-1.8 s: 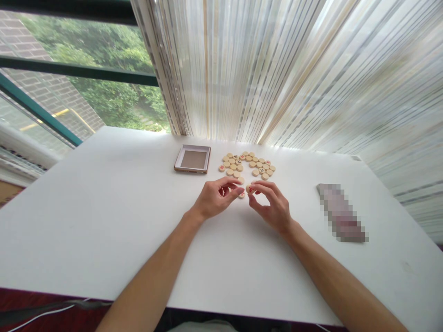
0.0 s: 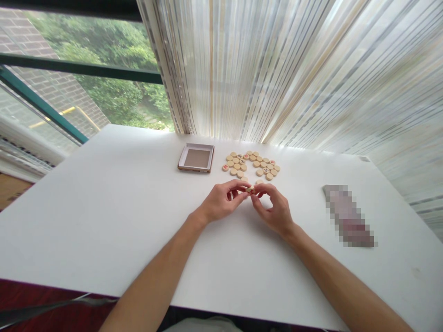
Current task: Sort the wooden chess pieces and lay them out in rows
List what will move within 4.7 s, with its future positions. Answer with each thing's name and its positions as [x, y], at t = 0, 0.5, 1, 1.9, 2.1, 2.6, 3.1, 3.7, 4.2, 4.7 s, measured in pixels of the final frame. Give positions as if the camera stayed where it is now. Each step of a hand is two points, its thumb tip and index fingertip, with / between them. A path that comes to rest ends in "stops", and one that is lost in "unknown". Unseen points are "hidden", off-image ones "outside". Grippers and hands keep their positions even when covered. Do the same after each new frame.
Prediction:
left hand: [249, 195]/[251, 187] [252, 201]/[256, 194] [250, 198]/[253, 189] [252, 196]/[252, 195] [250, 196]/[252, 192] [249, 199]/[254, 188] [248, 203]/[253, 195] [249, 199]/[253, 187] [255, 201]/[247, 196] [249, 194]/[252, 190]
right hand: [253, 197]/[255, 190] [254, 195]/[257, 195] [253, 200]/[254, 191] [249, 201]/[252, 195] [250, 200]/[252, 194] [253, 198]/[254, 191] [252, 197]/[254, 195] [252, 200]/[252, 189] [250, 204]/[249, 197] [250, 199]/[253, 193]

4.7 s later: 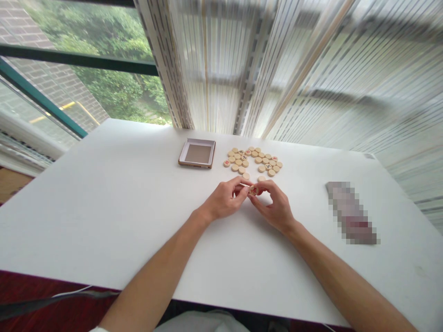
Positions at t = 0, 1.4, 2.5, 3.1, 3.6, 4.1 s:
left hand: [251, 190]/[254, 186] [252, 198]/[252, 189] [236, 194]/[235, 182] [239, 195]/[239, 182] [241, 194]/[241, 183] [243, 194]/[241, 183]
right hand: [251, 195]/[255, 189] [257, 191]/[257, 186] [256, 187]/[259, 190] [266, 181]/[265, 183] [269, 182]/[260, 172] [271, 183]/[261, 171]

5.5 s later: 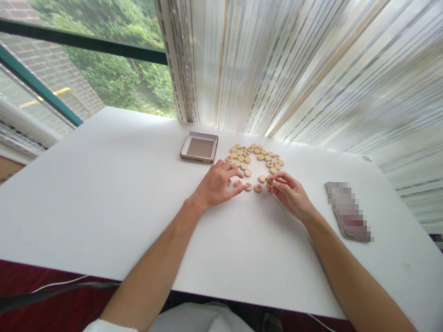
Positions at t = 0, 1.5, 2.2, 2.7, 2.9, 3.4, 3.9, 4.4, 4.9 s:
round wooden chess piece: [269, 181] [254, 190] [254, 192] [253, 186] stops
left hand: [246, 187]/[244, 179] [254, 196]/[256, 190] [257, 199]/[256, 192] [251, 192]/[253, 184] [253, 189]/[255, 183] [257, 192]/[254, 193] [254, 190]/[257, 189] [253, 193]/[258, 189] [253, 191]/[256, 185]
right hand: [273, 183]/[271, 180] [258, 188]/[256, 188] [257, 191]/[254, 190] [257, 193]/[253, 181] [256, 193]/[255, 181] [254, 197]/[252, 189] [255, 195]/[255, 187] [256, 192]/[256, 185] [259, 192]/[253, 182]

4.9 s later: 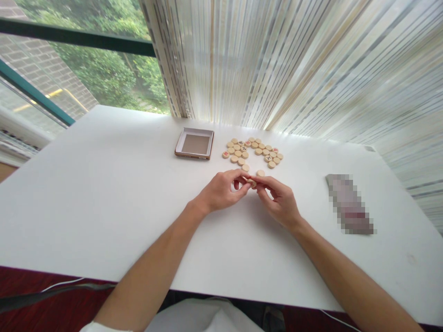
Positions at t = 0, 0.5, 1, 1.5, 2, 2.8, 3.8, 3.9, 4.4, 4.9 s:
left hand: [250, 187]/[254, 181] [256, 190]/[251, 185] [249, 181]/[252, 185] [250, 187]/[254, 177] [253, 191]/[253, 184] [256, 188]/[249, 185] [248, 188]/[251, 190] [248, 189]/[251, 188] [250, 187]/[250, 182] [249, 189]/[255, 187]

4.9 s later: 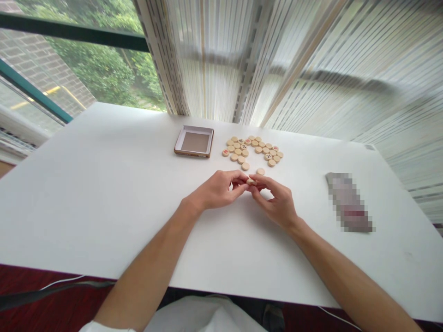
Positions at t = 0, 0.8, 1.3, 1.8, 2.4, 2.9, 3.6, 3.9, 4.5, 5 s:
round wooden chess piece: [251, 182] [226, 168] [222, 186] [223, 187] [223, 187] hidden hidden hidden hidden hidden
round wooden chess piece: [260, 172] [260, 172] [260, 172] [259, 172] [264, 167] [261, 172] [250, 183] [253, 182] [256, 185] [267, 174]
left hand: [249, 187]/[254, 185] [228, 167]/[227, 170] [224, 187]/[215, 193] [226, 175]/[216, 179] [228, 175]/[218, 179] [238, 170]/[231, 173] [253, 189]/[254, 183] [254, 186]/[251, 184] [253, 187]/[254, 189] [247, 179]/[246, 181]
right hand: [253, 189]/[250, 178] [262, 181]/[258, 171] [275, 171]/[269, 164] [264, 177]/[254, 170] [267, 172]/[260, 164] [266, 175]/[261, 169] [257, 183]/[253, 187] [258, 184]/[253, 185] [257, 187]/[250, 180] [264, 177]/[264, 169]

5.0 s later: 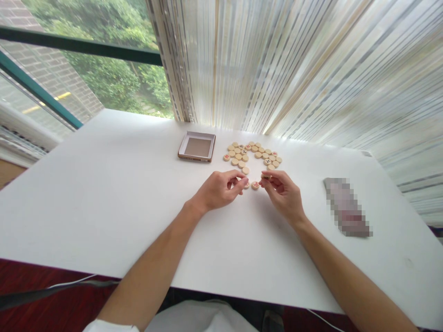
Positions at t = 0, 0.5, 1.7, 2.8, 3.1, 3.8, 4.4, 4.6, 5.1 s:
round wooden chess piece: [265, 178] [259, 180] [252, 188] [254, 186] [253, 185] [250, 189] [252, 187] stops
left hand: [247, 182]/[246, 184] [246, 179]/[244, 181] [252, 189]/[251, 189] [248, 191]/[251, 183] [248, 192]/[251, 182] [250, 191]/[246, 189] [250, 190]/[251, 192] [245, 187]/[249, 189] [246, 189]/[248, 188]
right hand: [263, 182]/[263, 173] [263, 182]/[258, 177] [251, 194]/[251, 186] [257, 187]/[255, 183] [258, 186]/[254, 181] [252, 195]/[248, 185] [251, 194]/[250, 185] [253, 190]/[253, 184] [253, 192]/[253, 184]

